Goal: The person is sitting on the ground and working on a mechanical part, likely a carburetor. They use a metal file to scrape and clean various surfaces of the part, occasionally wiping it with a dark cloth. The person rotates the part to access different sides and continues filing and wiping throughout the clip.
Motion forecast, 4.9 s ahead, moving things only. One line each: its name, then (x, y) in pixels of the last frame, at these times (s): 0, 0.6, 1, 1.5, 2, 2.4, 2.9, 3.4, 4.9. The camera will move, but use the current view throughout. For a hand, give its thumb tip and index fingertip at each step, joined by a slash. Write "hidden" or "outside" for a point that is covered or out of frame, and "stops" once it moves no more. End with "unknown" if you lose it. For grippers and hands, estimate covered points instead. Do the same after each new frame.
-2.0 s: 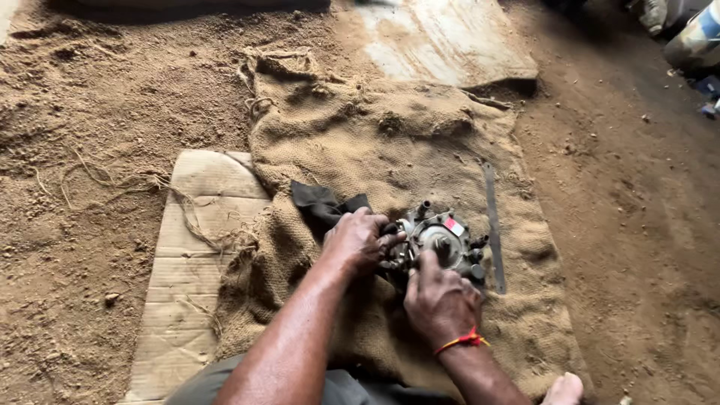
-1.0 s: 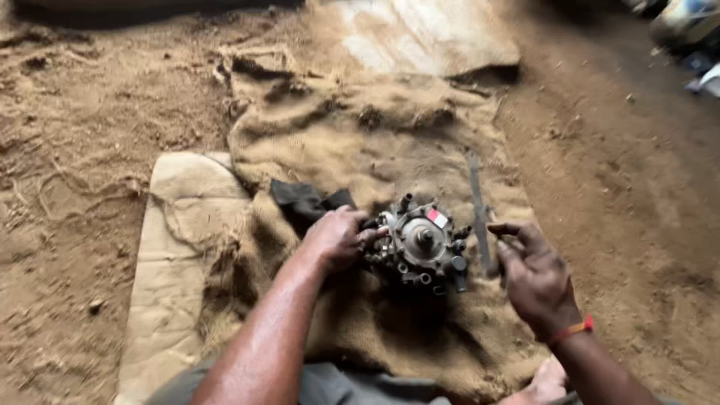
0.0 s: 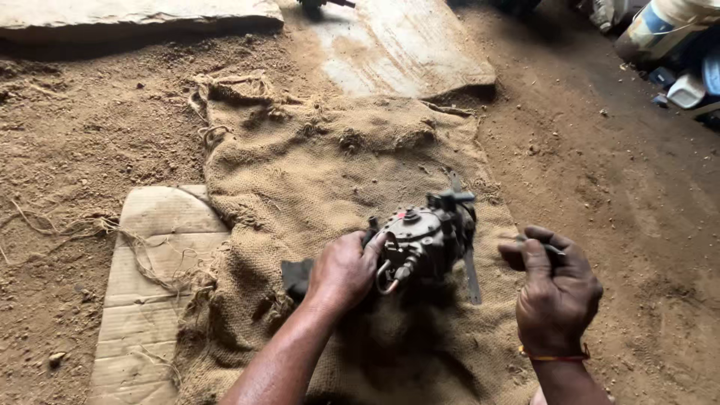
metal carburetor-like part with copper tube: (423, 239) (388, 207) (385, 205) (378, 211) (391, 213) (398, 217) (401, 207) (399, 210) (407, 254)
small dark-handled scraping tool: (540, 244) (480, 269) (479, 268) (480, 267) (480, 266) (484, 264) (482, 265) (477, 270) (480, 262)
left hand: (382, 235)/(371, 251) (365, 238)/(362, 256) (356, 239)/(355, 256) (342, 246)/(351, 242) (363, 249)/(362, 220) (366, 250)/(372, 216) (383, 263)/(389, 220) (389, 220)/(385, 231) (406, 272)/(386, 259)
right hand: (528, 243)/(526, 234) (473, 266)/(470, 253) (468, 268)/(463, 255) (467, 263)/(462, 254) (469, 262)/(463, 252) (475, 258)/(470, 251) (468, 259)/(464, 251) (462, 261)/(457, 257) (476, 261)/(468, 247)

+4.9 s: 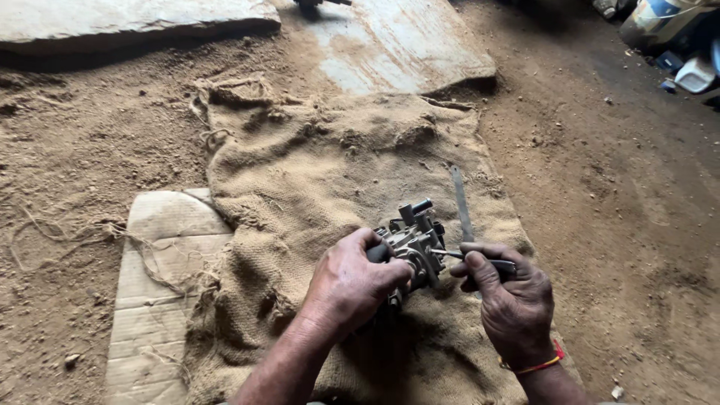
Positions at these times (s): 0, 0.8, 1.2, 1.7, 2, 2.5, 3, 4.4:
metal carburetor-like part with copper tube: (405, 254) (423, 266) (420, 273) (417, 264) (415, 262) (414, 258) (412, 261) (368, 260)
small dark-handled scraping tool: (477, 260) (471, 256) (469, 267) (469, 264) (470, 263) (463, 265) (456, 267) (474, 268)
left hand: (403, 271)/(385, 260) (433, 294)/(413, 276) (426, 288)/(406, 274) (424, 287)/(404, 269) (416, 279)/(401, 264) (411, 275)/(400, 259) (403, 272)/(395, 261) (342, 224)/(350, 233)
right hand: (473, 259)/(465, 246) (458, 250)/(454, 252) (454, 251)/(454, 248) (448, 252)/(445, 251) (452, 253)/(450, 250) (450, 251)/(447, 249) (452, 252)/(443, 254) (467, 267)/(461, 263)

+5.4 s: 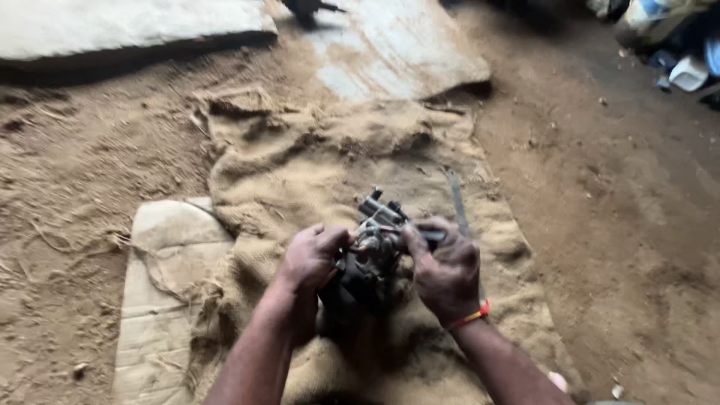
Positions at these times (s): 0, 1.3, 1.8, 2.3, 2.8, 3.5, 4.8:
metal carburetor-like part with copper tube: (369, 253) (374, 250) (372, 253) (354, 254) stops
small dark-handled scraping tool: (422, 234) (402, 249) (402, 267) hidden hidden (379, 256) (392, 238)
left hand: (349, 228)/(352, 234) (361, 235)/(361, 242) (353, 231)/(355, 237) (335, 222)/(343, 228) (340, 223)/(347, 231) (335, 217)/(345, 220) (330, 214)/(342, 219)
right hand: (411, 230)/(412, 229) (409, 262)/(406, 247) (411, 278)/(407, 262) (389, 265)/(379, 235) (393, 274)/(385, 249) (391, 270)/(388, 255) (402, 251)/(394, 242)

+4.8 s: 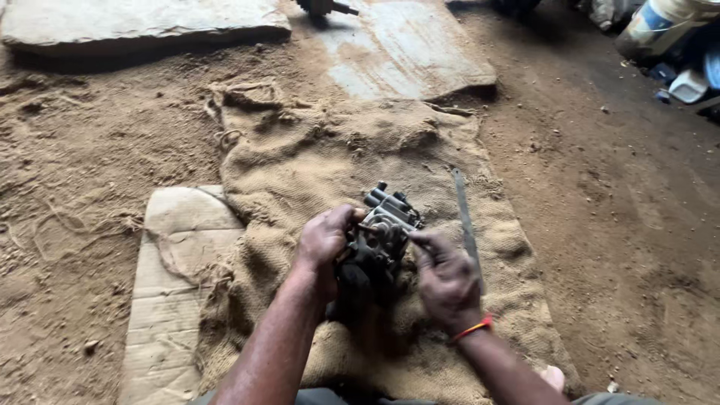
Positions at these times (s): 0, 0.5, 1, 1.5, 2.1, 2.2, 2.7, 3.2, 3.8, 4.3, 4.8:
metal carburetor-like part with copper tube: (376, 243) (375, 243) (380, 243) (379, 246) (380, 242) (378, 242) (387, 232) (381, 239) (374, 241) stops
small dark-handled scraping tool: (412, 235) (406, 242) (400, 250) (404, 247) (411, 237) (406, 240) (408, 237) (405, 241) (402, 246) (406, 239) (410, 231)
right hand: (421, 248)/(414, 239) (413, 261)/(408, 248) (416, 255)/(405, 243) (411, 255)/(403, 244) (420, 248)/(410, 244) (419, 249)/(409, 240) (418, 246)/(410, 237) (411, 262)/(404, 249) (418, 254)/(413, 251) (423, 251)/(419, 253) (415, 241)/(409, 233)

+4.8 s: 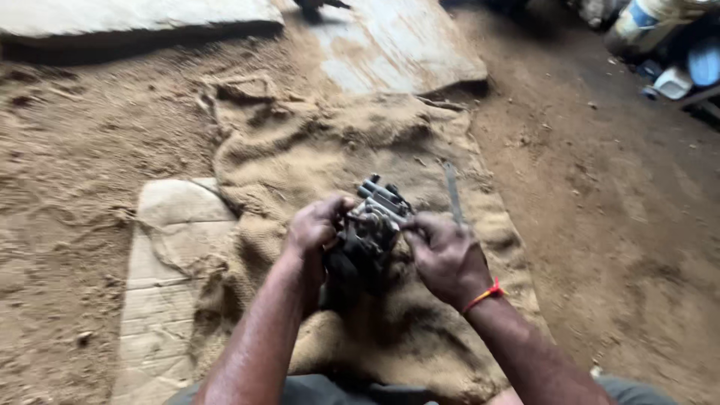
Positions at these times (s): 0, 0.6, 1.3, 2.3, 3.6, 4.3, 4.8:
metal carburetor-like part with copper tube: (367, 234) (367, 236) (376, 233) (370, 231) (383, 230) (388, 233) (384, 237)
small dark-handled scraping tool: (402, 226) (379, 243) (403, 233) (388, 238) (473, 311) stops
long flat metal blade: (456, 204) (456, 204) (456, 204) (456, 204) (465, 216) (596, 200) (568, 209)
left hand: (345, 203)/(354, 206) (358, 191)/(367, 204) (364, 193)/(364, 211) (368, 193)/(366, 210) (358, 188)/(350, 211) (369, 202)/(366, 212) (364, 227)/(359, 221)
right hand: (407, 235)/(401, 228) (391, 250)/(387, 237) (417, 246)/(408, 240) (403, 252)/(395, 244) (454, 268)/(472, 257) (459, 243)/(459, 238) (429, 267)/(431, 251)

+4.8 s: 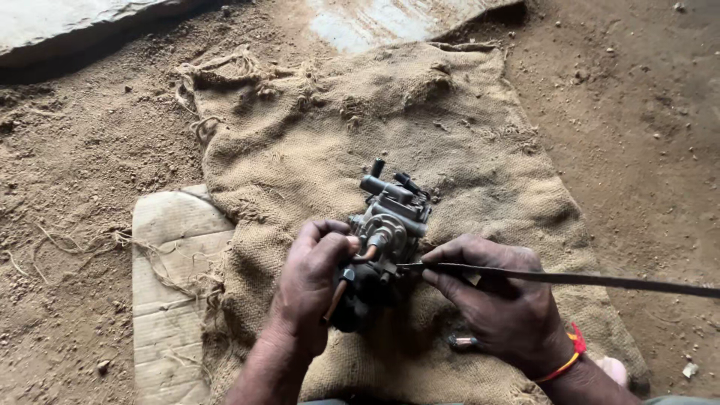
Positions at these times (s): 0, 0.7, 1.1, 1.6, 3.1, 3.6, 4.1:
long flat metal blade: (568, 278) (577, 260) (581, 231) (581, 266) (583, 244) (558, 343) (530, 329)
left hand: (350, 239)/(350, 228) (355, 240)/(355, 226) (351, 237)/(351, 225) (350, 233)/(352, 220) (345, 231)/(346, 217) (344, 226)/(346, 218) (336, 220)/(341, 218)
right hand: (430, 281)/(429, 262) (420, 271)/(418, 255) (422, 267)/(421, 248) (418, 267)/(416, 252) (418, 261)/(416, 248) (404, 267)/(398, 248) (405, 268)/(399, 251)

